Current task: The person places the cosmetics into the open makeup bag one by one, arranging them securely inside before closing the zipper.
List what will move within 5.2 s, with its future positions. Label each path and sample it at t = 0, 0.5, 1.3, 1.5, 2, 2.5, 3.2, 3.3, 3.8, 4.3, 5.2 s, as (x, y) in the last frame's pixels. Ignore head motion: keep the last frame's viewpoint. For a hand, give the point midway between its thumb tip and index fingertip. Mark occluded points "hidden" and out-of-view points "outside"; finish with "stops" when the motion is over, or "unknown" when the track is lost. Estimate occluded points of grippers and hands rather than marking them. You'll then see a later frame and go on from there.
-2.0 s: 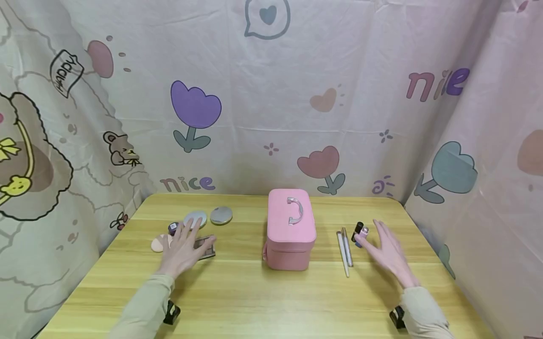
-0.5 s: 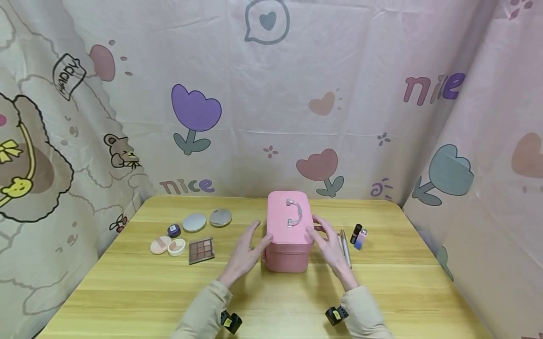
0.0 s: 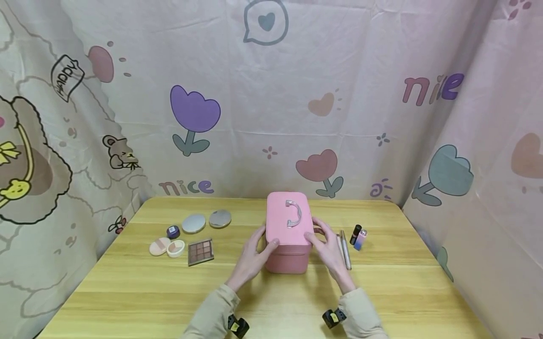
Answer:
left hand: (266, 234) (265, 232) (258, 227) (258, 224) (265, 220) (274, 218) (285, 215) (279, 216) (258, 226) (256, 236) (253, 236)
right hand: (304, 227) (303, 227) (301, 228) (303, 228) (309, 226) (314, 224) (333, 214) (338, 213) (333, 214) (333, 216) (336, 218)

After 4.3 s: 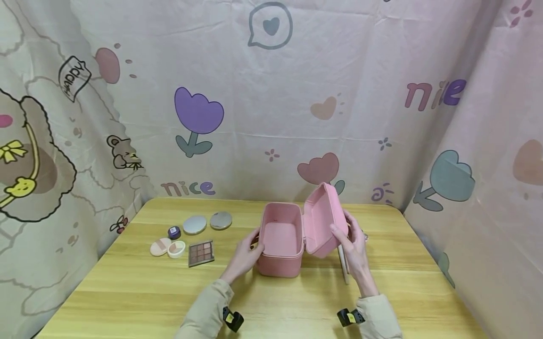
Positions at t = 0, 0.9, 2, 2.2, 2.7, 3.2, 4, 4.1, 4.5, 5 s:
square eyeshadow palette: (201, 253) (201, 253) (201, 253) (201, 253) (202, 252) (203, 252) (212, 244) (215, 242) (226, 232) (245, 221)
left hand: (257, 237) (254, 238) (207, 250) (202, 251) (198, 254) (197, 255) (208, 246) (210, 244) (223, 233) (241, 222)

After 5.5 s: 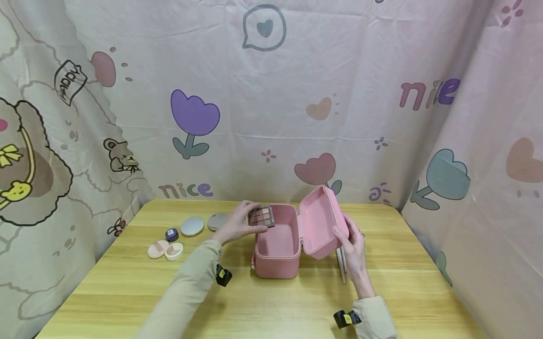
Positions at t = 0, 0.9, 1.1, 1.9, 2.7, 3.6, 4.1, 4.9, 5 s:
square eyeshadow palette: (261, 218) (278, 219) (281, 219) (284, 221) (282, 234) stops
left hand: (258, 218) (276, 219) (278, 219) (280, 220) (279, 220) (228, 203) (212, 218) (214, 226) (215, 227)

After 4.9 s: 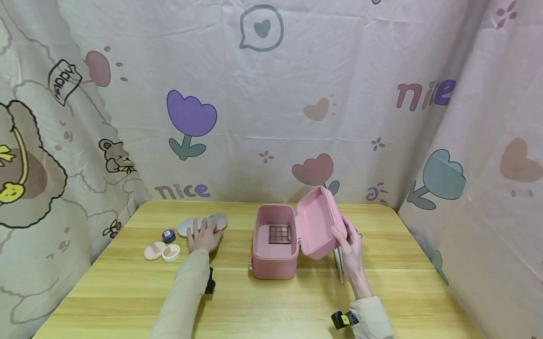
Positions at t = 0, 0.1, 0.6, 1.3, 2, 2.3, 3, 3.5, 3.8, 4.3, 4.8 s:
round silver compact: (217, 222) (217, 223) (219, 228) (221, 229) (233, 222) (242, 213) (272, 215) (279, 218) (280, 219) (281, 232) (280, 232)
left hand: (211, 227) (213, 228) (215, 240) (214, 232) (226, 223) (237, 214) (269, 216) (275, 224) (276, 224) (278, 220) (275, 213)

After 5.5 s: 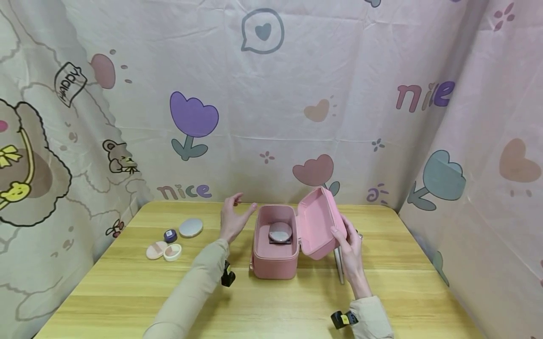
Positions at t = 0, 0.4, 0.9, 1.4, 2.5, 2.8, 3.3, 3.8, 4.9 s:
round pale blue compact: (191, 227) (191, 227) (191, 227) (192, 226) (208, 232) (213, 234) (218, 239) stops
left hand: (243, 201) (219, 206) (200, 225) (194, 231) (211, 239) (214, 244) (218, 249) (217, 246) (215, 240)

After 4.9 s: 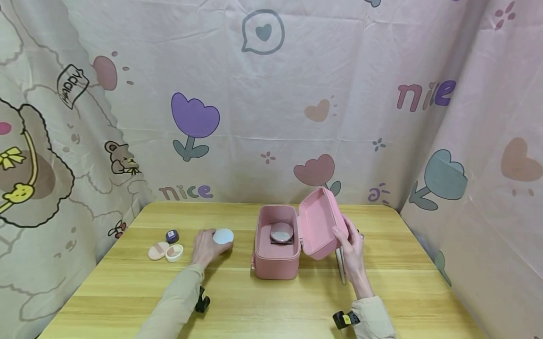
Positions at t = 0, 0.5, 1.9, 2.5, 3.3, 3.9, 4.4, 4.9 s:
round pale blue compact: (222, 236) (229, 228) (266, 212) (277, 215) (283, 227) stops
left hand: (216, 241) (223, 232) (263, 216) (272, 222) (278, 222) (273, 212) (247, 205) (225, 212)

